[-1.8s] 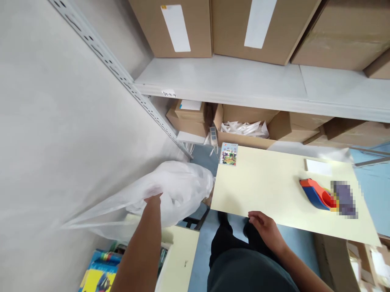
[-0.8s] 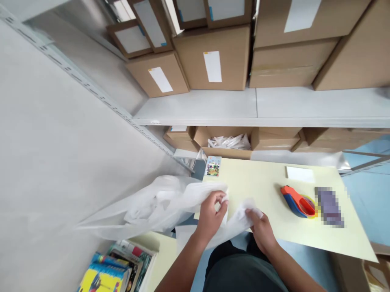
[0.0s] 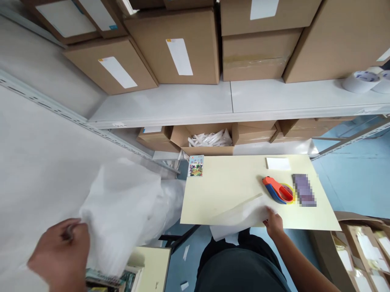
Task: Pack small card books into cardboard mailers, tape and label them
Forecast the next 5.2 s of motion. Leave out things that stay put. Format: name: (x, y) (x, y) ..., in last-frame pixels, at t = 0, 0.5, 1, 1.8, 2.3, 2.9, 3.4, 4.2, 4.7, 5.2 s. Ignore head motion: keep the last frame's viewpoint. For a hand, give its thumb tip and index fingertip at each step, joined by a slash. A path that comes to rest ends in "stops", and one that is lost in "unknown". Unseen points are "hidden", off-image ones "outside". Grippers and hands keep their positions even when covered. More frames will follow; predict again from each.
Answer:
small colorful card book: (196, 166) (196, 166) (196, 166) (196, 166) (196, 166) (196, 166) (196, 166) (222, 182) (241, 193) (250, 200)
white foam wrapping sheet: (241, 216) (235, 213) (241, 210) (241, 198) (240, 200) (238, 203) (231, 201) (228, 199) (228, 197) (235, 199)
white foam sheet bundle: (119, 211) (124, 218) (128, 223) stops
right hand: (266, 204)/(266, 207) (260, 202)/(262, 202) (264, 201)/(265, 201) (264, 202)/(263, 203) (265, 204)/(264, 204) (267, 202)/(267, 208) (262, 201)/(262, 197) (250, 213)/(244, 202) (266, 205)/(264, 198) (258, 202)/(261, 203)

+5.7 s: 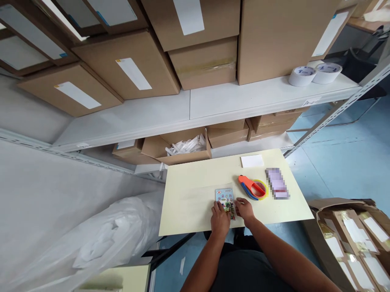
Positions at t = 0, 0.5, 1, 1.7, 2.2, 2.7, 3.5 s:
small colorful card book: (225, 203) (219, 201) (214, 204) (203, 204) (196, 212) (197, 211) (179, 213)
white foam wrapping sheet: (205, 206) (204, 205) (199, 209) (193, 208) (192, 211) (197, 210) (183, 212)
left hand: (227, 212)/(221, 201) (226, 215)/(228, 215) (223, 216)/(223, 217) (206, 218)/(209, 211) (193, 219)/(196, 215) (191, 219)/(193, 215) (176, 220)/(176, 211)
right hand: (234, 200)/(234, 203) (224, 202)/(227, 201) (221, 203)/(222, 201) (209, 202)/(209, 189) (198, 207)/(204, 192) (205, 209)/(206, 210) (194, 217)/(195, 215)

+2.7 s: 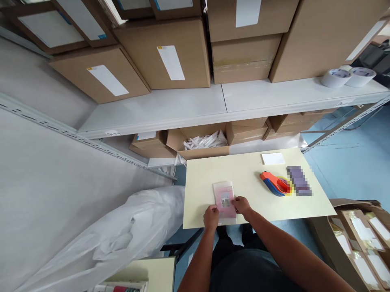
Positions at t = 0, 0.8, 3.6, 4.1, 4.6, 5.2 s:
small colorful card book: (225, 202) (208, 204) hidden hidden hidden (192, 176)
white foam wrapping sheet: (224, 202) (208, 203) hidden hidden hidden (192, 174)
left hand: (216, 210)/(217, 208) (202, 211)/(200, 203) unknown
right hand: (230, 201)/(232, 203) (222, 208)/(221, 207) unknown

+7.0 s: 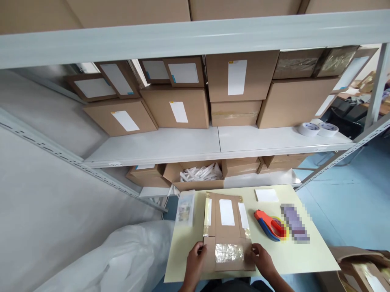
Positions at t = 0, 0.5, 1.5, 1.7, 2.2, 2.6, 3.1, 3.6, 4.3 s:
small cardboard mailer box: (227, 232) (233, 220) (226, 229) (227, 230) (229, 229) (229, 228) (229, 229) (232, 234) (236, 239)
orange and blue tape dispenser: (270, 225) (270, 225) (270, 225) (270, 225) (270, 225) (270, 225) (270, 225) (270, 222) (259, 224)
left hand: (208, 243)/(207, 249) (224, 248)/(227, 250) (214, 238)/(211, 216) (213, 233)/(210, 220) (208, 219)/(207, 221) (210, 221)/(205, 215) (212, 221)/(209, 211) (214, 228)/(212, 217) (220, 227)/(220, 217)
right hand: (251, 251)/(251, 249) (243, 199)/(247, 186) (246, 232)/(247, 230) (246, 238)/(249, 235) (249, 230)/(249, 214) (247, 230)/(247, 214) (249, 225)/(247, 217) (270, 230)/(269, 227) (263, 232)/(262, 232)

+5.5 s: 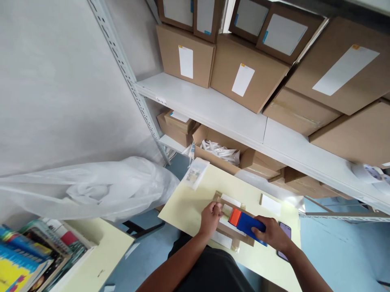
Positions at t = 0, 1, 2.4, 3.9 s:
small cardboard mailer box: (232, 221) (226, 223) (225, 214) (223, 212)
orange and blue tape dispenser: (247, 225) (234, 222) (262, 236) (266, 231)
left hand: (220, 203)/(221, 208) (207, 206)/(206, 204) (235, 236)/(243, 210) (238, 240)/(244, 227)
right hand: (252, 229)/(250, 227) (237, 222)/(241, 223) (262, 239)/(268, 242) (262, 237)/(260, 232)

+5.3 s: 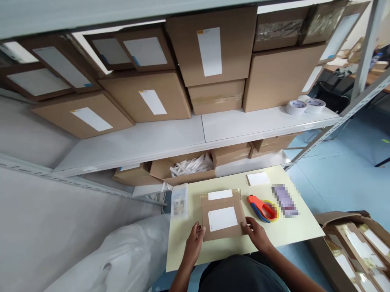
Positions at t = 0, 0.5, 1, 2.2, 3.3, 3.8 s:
small colorful card book: (179, 204) (179, 204) (178, 202) (233, 205) (224, 212) (222, 214)
white foam wrapping sheet: (179, 202) (179, 202) (178, 200) (234, 204) (224, 212) (222, 214)
small cardboard mailer box: (222, 215) (222, 206) (225, 210) (221, 209) stops
left hand: (203, 227)/(200, 222) (202, 230)/(201, 218) (184, 210)/(178, 205) (222, 220)/(227, 206) (213, 220)/(214, 213) (211, 232)/(211, 220)
right hand: (244, 222)/(244, 220) (244, 221)/(241, 213) (251, 229)/(250, 224) (240, 222)/(236, 219) (242, 227)/(239, 219) (237, 227)/(234, 211)

